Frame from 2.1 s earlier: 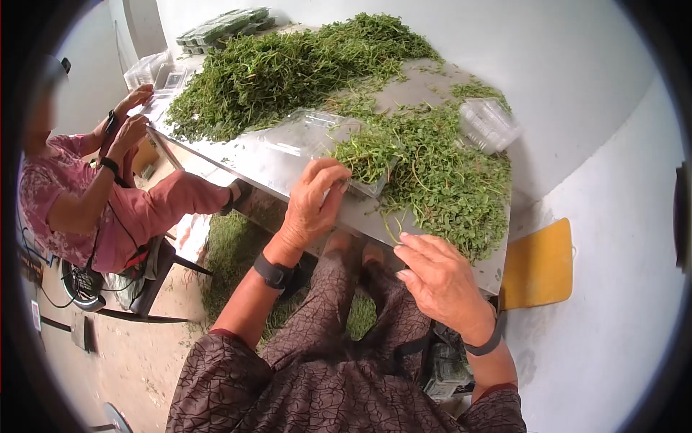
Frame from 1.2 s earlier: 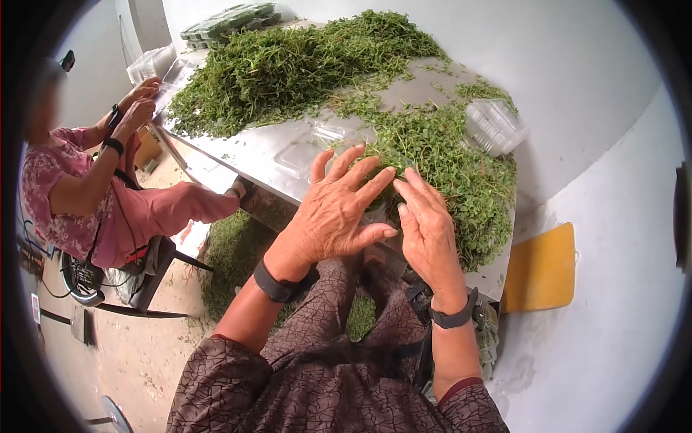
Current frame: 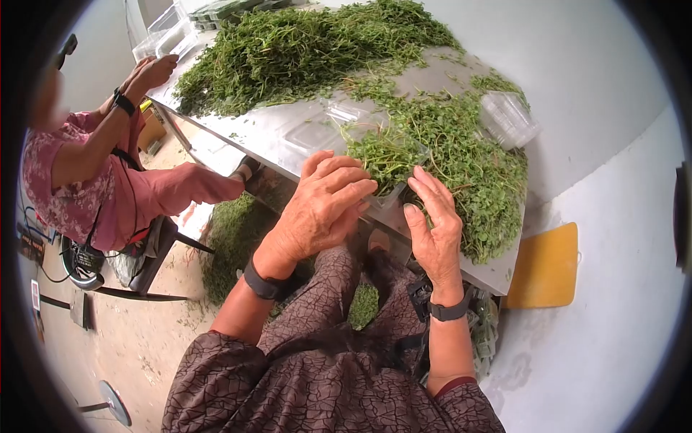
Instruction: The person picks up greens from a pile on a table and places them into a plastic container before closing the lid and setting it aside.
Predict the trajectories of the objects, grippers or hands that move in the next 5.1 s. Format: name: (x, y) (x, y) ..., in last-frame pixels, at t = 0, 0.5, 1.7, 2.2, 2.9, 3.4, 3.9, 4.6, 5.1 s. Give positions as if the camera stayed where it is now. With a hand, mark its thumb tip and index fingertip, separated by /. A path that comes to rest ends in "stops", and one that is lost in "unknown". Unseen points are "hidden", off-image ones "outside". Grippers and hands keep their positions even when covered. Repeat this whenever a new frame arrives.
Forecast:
clear plastic clamshell container: (357, 149) (366, 150) (373, 144) (374, 148) (361, 138) (350, 136) (365, 145) (362, 139) (356, 140)
left hand: (357, 206)/(374, 186) (349, 188)/(365, 190) (382, 179)/(391, 161) (373, 200)/(378, 167) (387, 198)/(383, 170) (373, 208)/(365, 198) (365, 201)/(371, 163) (394, 199)/(392, 166) (392, 201)/(394, 165)
right hand: (407, 206)/(412, 179) (405, 209)/(412, 180) (407, 214)/(413, 183) (405, 213)/(412, 182) (403, 196)/(416, 166) (398, 182)/(403, 172) (429, 175)/(428, 151) (414, 167)/(412, 154) (393, 143)/(399, 138)

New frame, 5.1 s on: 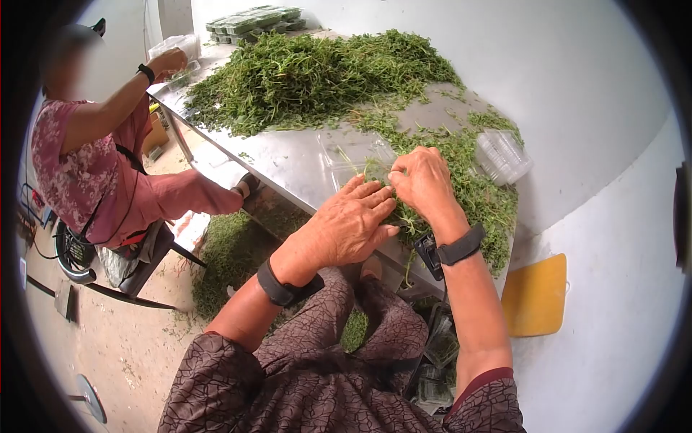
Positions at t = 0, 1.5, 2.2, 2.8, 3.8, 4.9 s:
left hand: (391, 229)/(394, 197) (392, 230)/(392, 203) (378, 226)/(384, 198) (389, 226)/(398, 205) (391, 230)/(394, 214) (389, 231)/(393, 214)
right hand: (394, 176)/(400, 171) (402, 183)/(404, 181) (422, 210)/(430, 197) (420, 211)/(418, 209) (424, 199)/(423, 197) (414, 191)/(408, 177)

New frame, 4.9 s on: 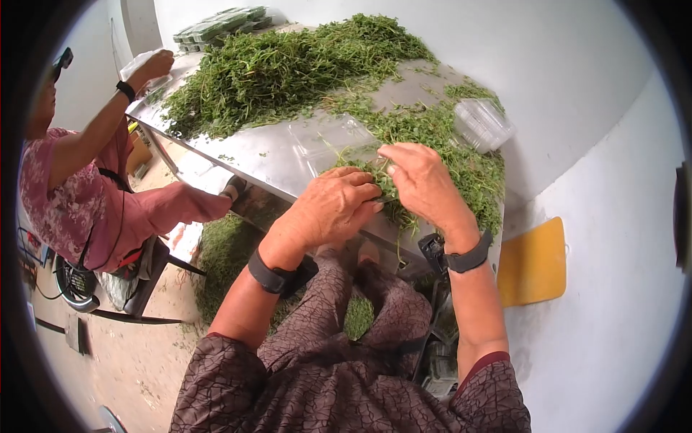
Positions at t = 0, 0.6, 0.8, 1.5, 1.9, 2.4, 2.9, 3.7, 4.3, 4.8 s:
left hand: (373, 210)/(375, 193) (337, 176)/(344, 153) (293, 150)/(297, 137) (295, 153)/(294, 146) (297, 152)/(296, 152) stops
right hand: (392, 167)/(385, 154) (472, 218)/(472, 201) (460, 204)/(459, 189) (450, 166)/(447, 170) (424, 156)/(423, 158) (414, 181)/(412, 162) (367, 200)/(363, 184) (383, 193)/(383, 187) (395, 196)/(397, 177) (396, 185)/(401, 172)

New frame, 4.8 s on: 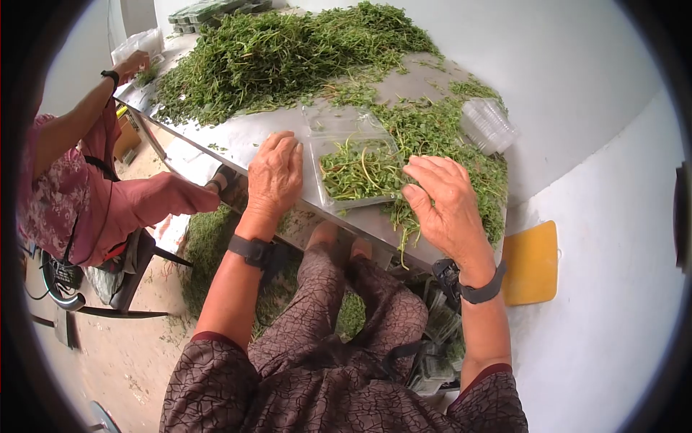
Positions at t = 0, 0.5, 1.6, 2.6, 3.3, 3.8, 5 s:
left hand: (298, 147)/(295, 143) (262, 233)/(268, 229) (238, 394)/(245, 389) (282, 139)/(288, 129) (298, 147)/(298, 129) (300, 149)/(298, 131) (295, 145)/(298, 130)
right hand: (407, 188)/(411, 174) (401, 194)/(411, 194) (461, 191)/(461, 178) (470, 168)/(469, 161) (462, 164)/(462, 164) (419, 139)/(418, 137) (415, 261)/(433, 253)

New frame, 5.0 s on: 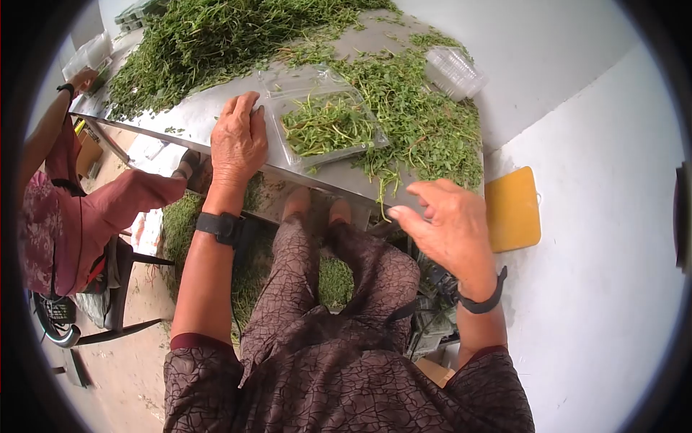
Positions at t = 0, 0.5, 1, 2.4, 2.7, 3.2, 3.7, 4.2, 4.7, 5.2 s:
long pale-stemmed sprig: (383, 196) (387, 181) hidden hidden hidden hidden hidden hidden hidden hidden
leafy green sprig: hidden hidden hidden hidden hidden hidden (416, 121) (351, 98) hidden hidden
right hand: (398, 212)/(415, 201) (399, 190)/(406, 194) (434, 141)/(428, 126) (409, 112)/(415, 107) (383, 113)/(392, 104) (423, 123)/(424, 113) (426, 128)/(425, 124) (375, 81)/(369, 75) (405, 142)/(405, 129) (395, 156)/(392, 148)

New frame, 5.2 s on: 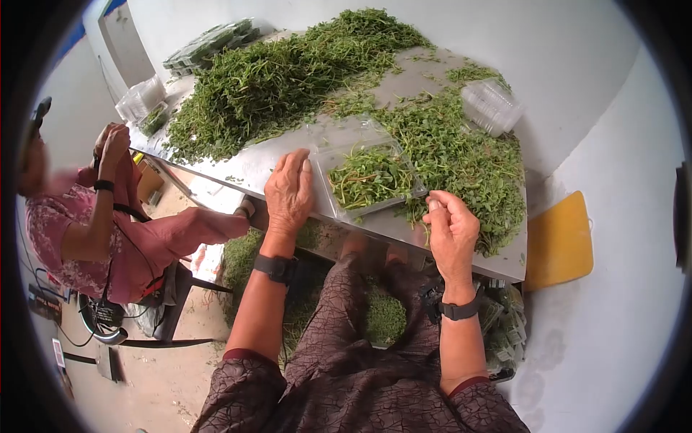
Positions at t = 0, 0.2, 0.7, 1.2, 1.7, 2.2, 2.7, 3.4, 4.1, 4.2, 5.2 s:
clear plastic clamshell container: (362, 166) (362, 166) (361, 168) (351, 174) (350, 171) (350, 169) (356, 177) (345, 179) (343, 173) (336, 170) (351, 170)
left hand: (305, 165)/(306, 152) (302, 164)/(307, 148) (365, 208)/(363, 176) (388, 218)/(371, 189) (387, 193)/(383, 168) (391, 207)/(386, 182) (307, 184)/(311, 161) (380, 244)/(363, 202) (390, 208)/(381, 180) (384, 215)/(378, 178) (368, 228)/(381, 204)

